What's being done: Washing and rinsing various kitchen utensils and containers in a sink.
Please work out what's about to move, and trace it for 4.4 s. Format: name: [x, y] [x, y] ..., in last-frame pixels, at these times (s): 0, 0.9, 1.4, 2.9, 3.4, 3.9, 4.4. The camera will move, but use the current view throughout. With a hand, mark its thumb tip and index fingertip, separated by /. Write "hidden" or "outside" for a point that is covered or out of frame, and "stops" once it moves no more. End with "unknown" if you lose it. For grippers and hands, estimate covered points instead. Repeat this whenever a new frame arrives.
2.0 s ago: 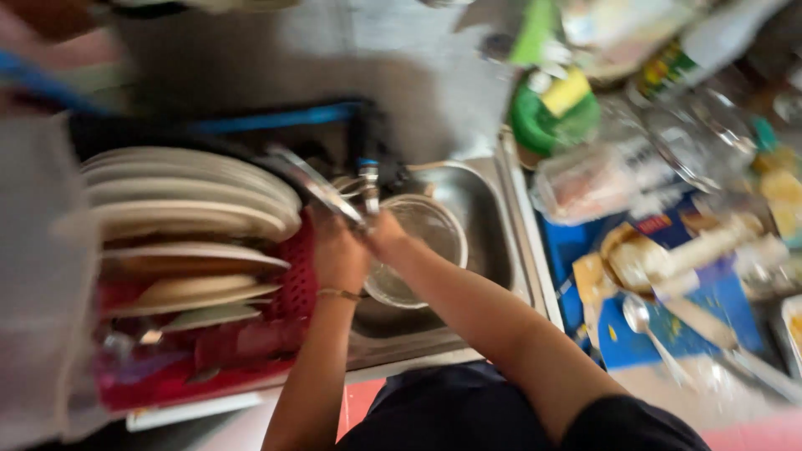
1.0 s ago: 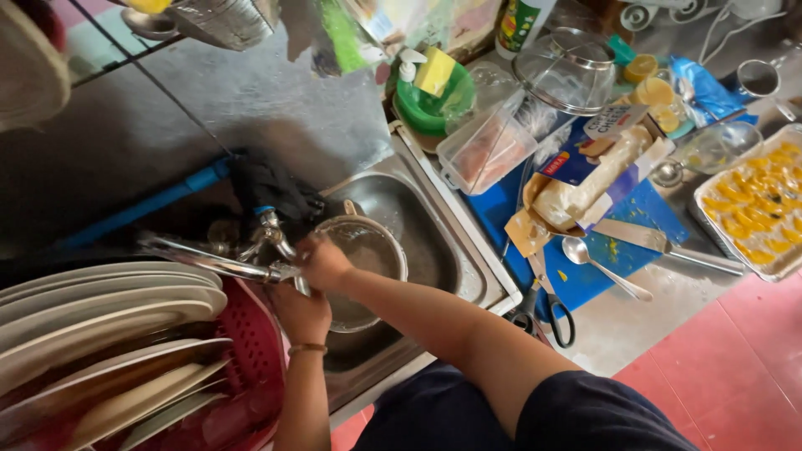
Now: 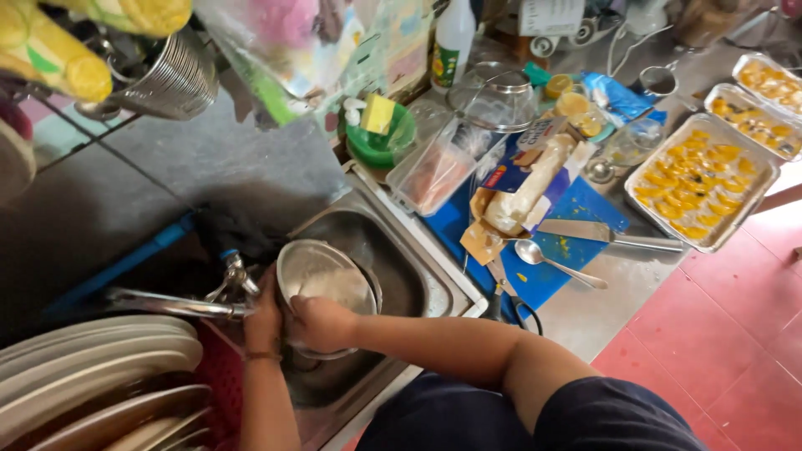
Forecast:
stainless steel mixing bowl: [325, 296] [322, 318] [331, 321] [335, 322] [336, 299] [324, 330] [336, 313]
left hand: [269, 290]/[275, 266] [275, 296]/[300, 287] [278, 278]/[286, 276] [282, 291]/[289, 281] [290, 331]/[267, 314] [281, 346]/[265, 319] [287, 336]/[272, 305]
right hand: [284, 322]/[299, 315] [324, 300]/[332, 301] [321, 338]/[339, 330] [346, 351]/[364, 338] [287, 332]/[265, 312] [265, 321]/[285, 295] [356, 294]/[374, 277]

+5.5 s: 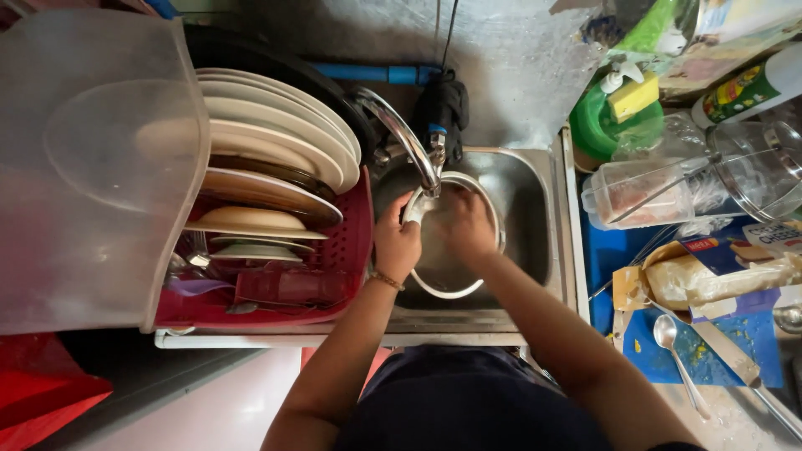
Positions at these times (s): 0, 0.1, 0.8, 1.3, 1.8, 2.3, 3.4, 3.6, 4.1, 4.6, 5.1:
stainless steel mixing bowl: [450, 237] [455, 235] [449, 229] [444, 223] [449, 243] [441, 230] [444, 227] [442, 224] [449, 231] [456, 244] [464, 249]
left hand: [409, 224]/[413, 193] [413, 227]/[418, 196] [410, 225]/[416, 193] [402, 217]/[407, 186] [402, 219]/[407, 196] [400, 209]/[407, 183] [410, 203]/[418, 180] [410, 202]/[417, 176] [407, 215]/[403, 191] [450, 191]/[439, 187] [456, 195]/[449, 199]
right hand: [437, 224]/[450, 194] [419, 234]/[419, 219] [408, 255]/[395, 241] [441, 291]/[438, 276] [466, 218]/[444, 195] [489, 239]/[477, 214] [485, 247]/[474, 221] [476, 254]/[471, 239] [491, 223]/[501, 229] [508, 231]/[517, 234] [516, 233]/[525, 235]

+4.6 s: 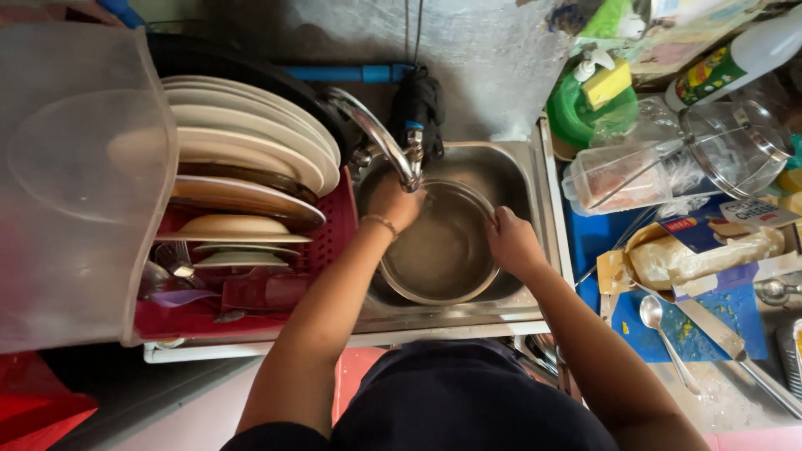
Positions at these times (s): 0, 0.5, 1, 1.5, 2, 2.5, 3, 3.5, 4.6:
stainless steel mixing bowl: [439, 242] [446, 246] [438, 252] [441, 233] [440, 216] [416, 240] [412, 248] [420, 232] [429, 243]
left hand: [429, 190]/[418, 186] [434, 193]/[428, 198] [438, 198]/[419, 191] [413, 196]/[416, 194] [401, 198]/[405, 202] [384, 214]/[387, 195] [367, 235]/[370, 223] [373, 226]/[367, 203] [386, 233]/[381, 211]
right hand: [488, 226]/[497, 228] [495, 227]/[504, 228] [491, 223]/[497, 225] [483, 212]/[488, 214] [473, 213]/[483, 215] [397, 221]/[408, 195] [415, 202]/[427, 197] [444, 193]/[441, 173] [384, 210]/[367, 202]

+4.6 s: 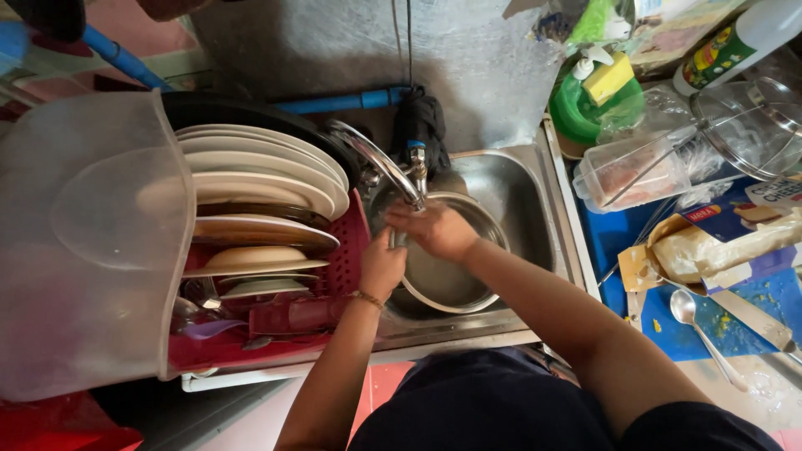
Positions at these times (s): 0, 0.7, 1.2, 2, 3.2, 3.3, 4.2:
left hand: [405, 248]/[398, 226] [412, 219]/[410, 218] [484, 217]/[452, 196] [431, 216]/[439, 208] [425, 214]/[420, 215] [424, 214]/[420, 215] [451, 216]/[440, 194]
right hand: [400, 227]/[383, 220] [491, 264]/[492, 267] [481, 282]/[477, 282] [479, 285]/[478, 287] [486, 282]/[486, 286] [485, 283]/[484, 288] [469, 279]/[463, 279]

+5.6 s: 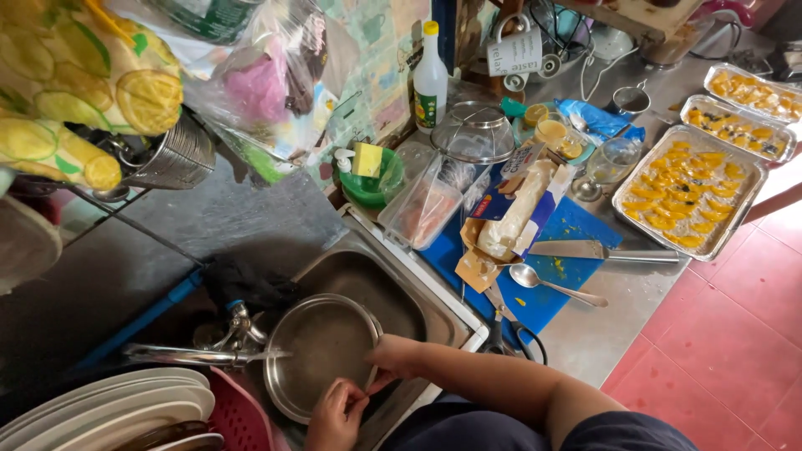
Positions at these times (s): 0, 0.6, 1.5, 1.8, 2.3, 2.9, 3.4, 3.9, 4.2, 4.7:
stainless steel mixing bowl: [323, 358] [312, 368] [323, 360] [315, 371] [327, 358] [307, 354] [336, 362] [332, 363] [326, 365] [324, 370]
left hand: [363, 399]/[356, 402] [359, 363]/[347, 339] [277, 364]/[257, 350] [265, 397]/[253, 381] [289, 388]/[262, 362] [296, 391]/[307, 363] [345, 415]/[334, 387] [275, 351]/[289, 346] [292, 336]/[302, 331] [293, 355]/[290, 345]
right hand: [365, 370]/[361, 372] [361, 372]/[360, 389] [374, 351]/[371, 363] [361, 345]/[359, 334] [358, 330]/[359, 326] [342, 335]/[331, 321] [354, 311]/[356, 320] [335, 314]/[342, 307] [325, 355]/[346, 325] [319, 363]/[314, 346]

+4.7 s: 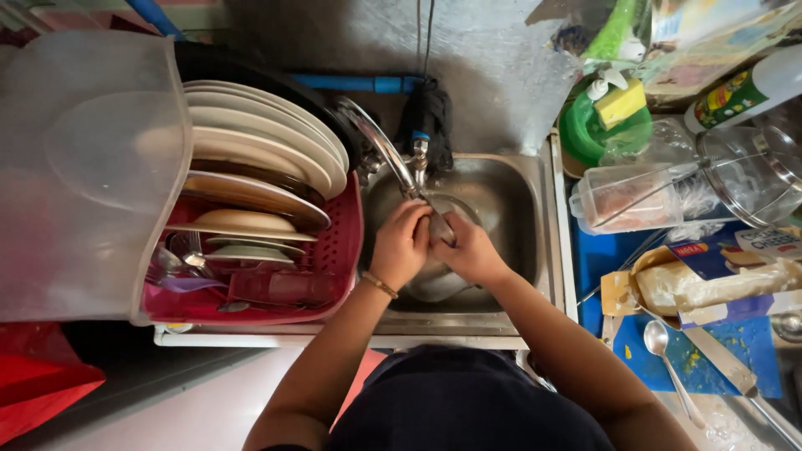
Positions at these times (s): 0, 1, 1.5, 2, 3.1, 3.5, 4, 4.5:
stainless steel mixing bowl: [435, 251] [440, 235] [438, 236] [418, 242] [417, 249] [420, 257] [435, 253] [420, 242]
right hand: [434, 242]/[438, 225] [416, 255]/[415, 252] [460, 283]/[452, 271] [388, 233]/[378, 199] [455, 208]/[457, 204] [421, 223]/[421, 186] [398, 250]/[406, 195] [434, 289]/[419, 264]

